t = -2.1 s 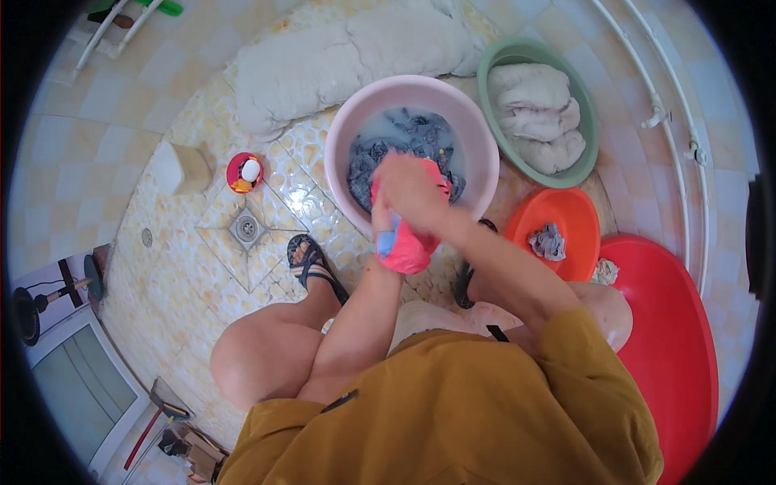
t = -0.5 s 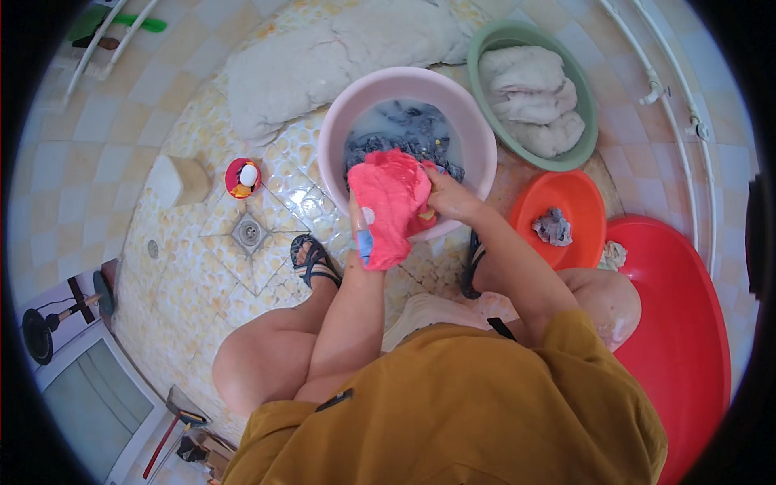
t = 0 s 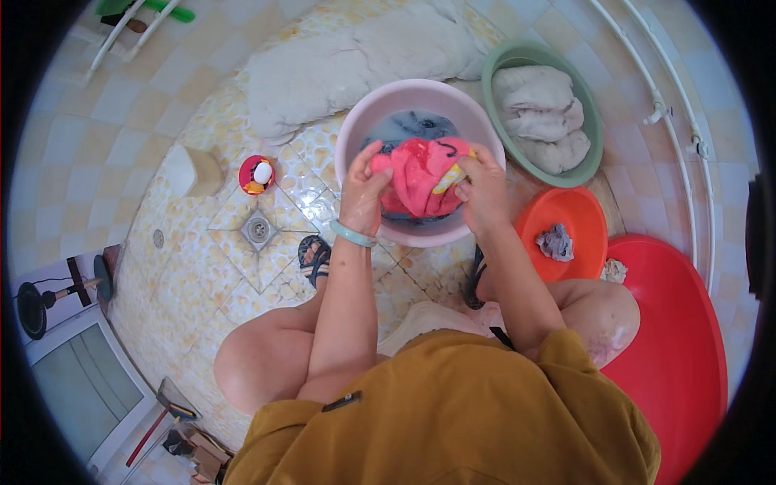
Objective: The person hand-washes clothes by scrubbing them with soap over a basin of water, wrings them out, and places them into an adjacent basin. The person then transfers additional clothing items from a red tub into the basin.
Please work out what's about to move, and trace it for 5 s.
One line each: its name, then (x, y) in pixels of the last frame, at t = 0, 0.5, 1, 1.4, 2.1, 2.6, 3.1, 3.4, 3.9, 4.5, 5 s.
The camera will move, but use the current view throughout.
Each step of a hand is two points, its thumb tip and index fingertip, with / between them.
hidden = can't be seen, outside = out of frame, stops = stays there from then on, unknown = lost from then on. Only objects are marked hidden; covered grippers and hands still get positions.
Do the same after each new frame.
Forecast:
pink and blue garment: (422, 176) (390, 210) hidden hidden (411, 226) (424, 177) (416, 197) (422, 189) (426, 188) (440, 191) (405, 196)
yellow soap bar: (462, 177) (385, 275) hidden hidden hidden hidden hidden hidden hidden hidden (443, 174)
right hand: (460, 160)/(456, 151) (385, 278)/(378, 272) (393, 192)/(384, 177) (380, 215)/(367, 209) (398, 185)/(393, 182) (406, 195)/(393, 185) (446, 140)/(437, 139) (394, 220)/(381, 207) (391, 200)/(379, 190) (393, 177)/(386, 164) (427, 174)/(424, 164)

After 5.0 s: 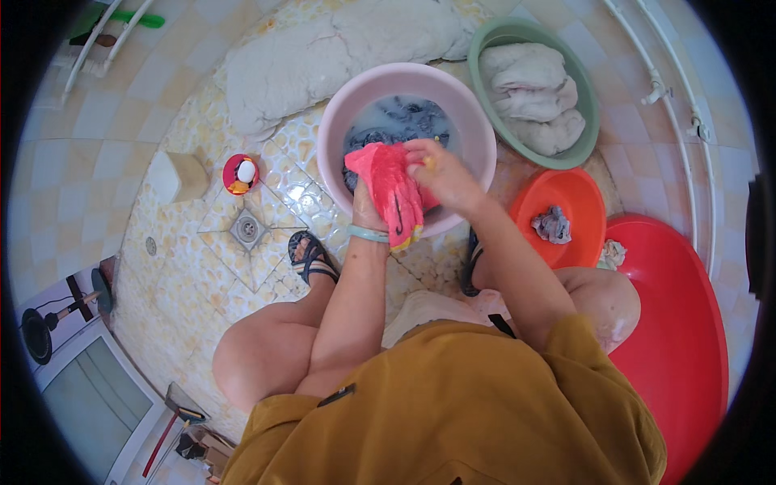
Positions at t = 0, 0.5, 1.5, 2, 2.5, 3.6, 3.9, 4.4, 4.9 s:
pink and blue garment: (390, 188) (403, 177) (394, 232) (398, 219) (396, 214) (389, 194) (384, 200) (384, 196) (374, 195)
yellow soap bar: (429, 162) (465, 173) hidden hidden hidden (480, 155) (439, 168) hidden hidden
left hand: (372, 160)/(393, 151) (364, 169)/(375, 159) (375, 192)/(395, 180) (378, 191)/(396, 179) (382, 186)/(398, 174) (361, 167)/(374, 154) (363, 174)/(375, 161) (356, 165)/(366, 151) (361, 166)/(372, 152)
right hand: (412, 163)/(409, 152) (458, 145)/(453, 139) (386, 158)/(383, 152) (395, 155)/(384, 144) (400, 161)/(392, 150) (459, 157)/(456, 157) (432, 164)/(425, 153) (445, 160)/(442, 155) (392, 240)/(385, 236)

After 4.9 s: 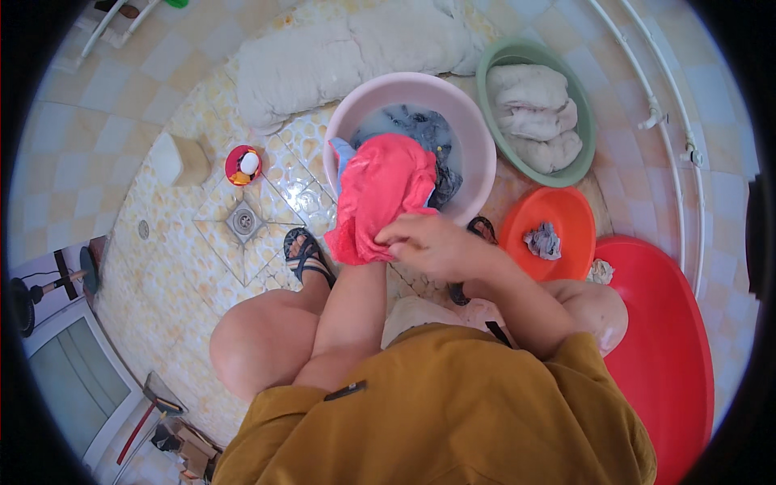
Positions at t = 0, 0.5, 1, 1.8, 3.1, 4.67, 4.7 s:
pink and blue garment: (382, 194) (395, 211) (402, 214) (402, 212) (378, 204) (376, 219) (375, 218)
left hand: (371, 166)/(382, 153) (386, 170)/(396, 157) (396, 174)/(406, 161) (404, 174)/(411, 164) (382, 183)/(385, 170) (387, 172)/(397, 160) (386, 172)/(397, 160)
right hand: (398, 239)/(391, 235) (386, 150)/(383, 144) (401, 155)/(393, 153) (413, 153)/(403, 147) (412, 233)/(406, 230) (394, 182)/(385, 161) (392, 180)/(381, 161)

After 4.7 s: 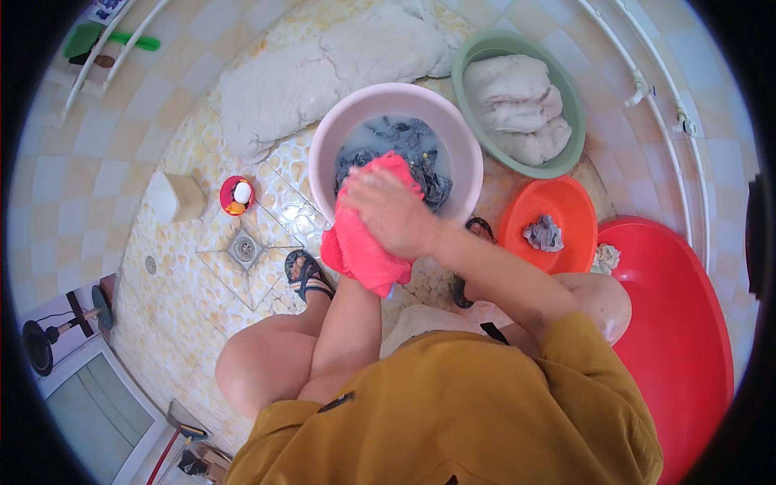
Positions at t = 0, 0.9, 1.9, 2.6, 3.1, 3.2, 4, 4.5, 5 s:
pink and blue garment: (364, 236) (387, 204) (374, 198) (391, 170) (404, 202) (398, 203) (401, 201) (387, 181) (407, 183)
left hand: (368, 190)/(378, 177) (364, 173)/(382, 164) (356, 164)/(374, 150) (373, 177)/(380, 163) (393, 174)/(404, 168) (395, 175)/(405, 172) (376, 174)/(396, 167) (390, 184)/(399, 177) (399, 183)/(400, 159)
right hand: (373, 199)/(361, 181) (443, 156)/(433, 144) (416, 195)/(406, 181) (380, 188)/(372, 173) (426, 130)/(418, 126) (411, 148)/(403, 139) (417, 136)/(405, 141) (390, 192)/(381, 182) (433, 162)/(418, 158)

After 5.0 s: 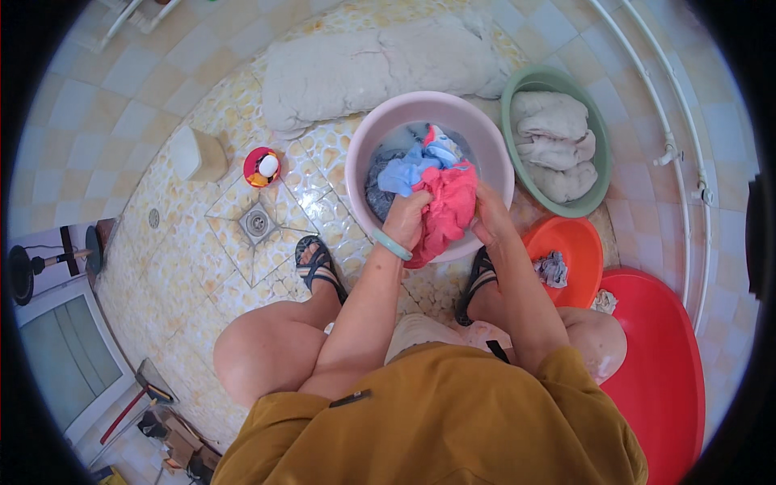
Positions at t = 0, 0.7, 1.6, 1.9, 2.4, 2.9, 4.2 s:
pink and blue garment: (439, 194) (432, 192) (521, 240) (595, 429) (446, 262) (414, 228) (401, 233)
yellow soap bar: hidden (537, 216) (694, 214) (721, 286) hidden hidden (466, 424)
left hand: (434, 192)/(439, 169) (374, 179)/(382, 169) (344, 174)/(329, 165) (397, 210)/(441, 205) unknown
right hand: (467, 179)/(453, 172) (552, 171)/(547, 159) (721, 139)/(722, 144) unknown

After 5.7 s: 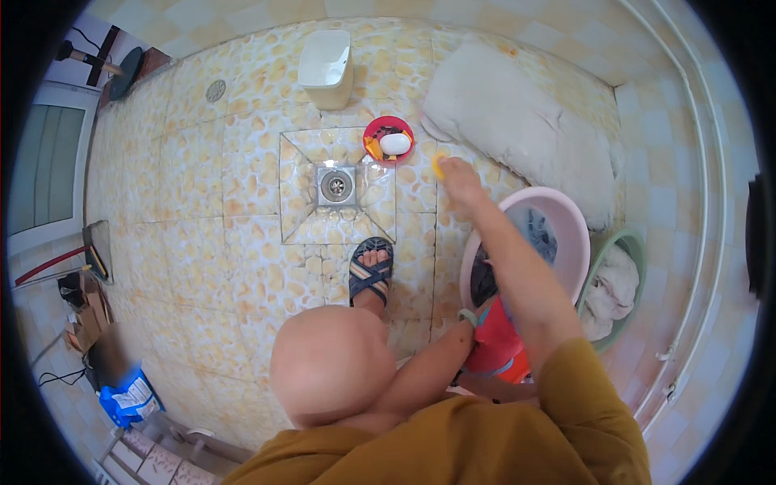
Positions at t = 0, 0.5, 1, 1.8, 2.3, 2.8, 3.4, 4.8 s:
pink and blue garment: (495, 339) (469, 334) (468, 330) (482, 304) (523, 319) (581, 343) (607, 277) (606, 269)
yellow soap bar: (439, 166) (390, 151) (388, 135) stops
left hand: (510, 285)/(515, 279) (486, 276)/(492, 271) (478, 270)/(486, 265) (493, 275)/(498, 268) (541, 318)/(545, 286) (562, 303)/(593, 308) (603, 256)/(612, 266) (611, 239)/(614, 260)
right hand: (438, 162)/(438, 167) (395, 162)/(393, 167) (401, 174)/(401, 175) (452, 153)/(445, 149) (578, 284)/(567, 281) (543, 361)/(561, 354) (607, 319)/(609, 310) (596, 294)/(601, 290)

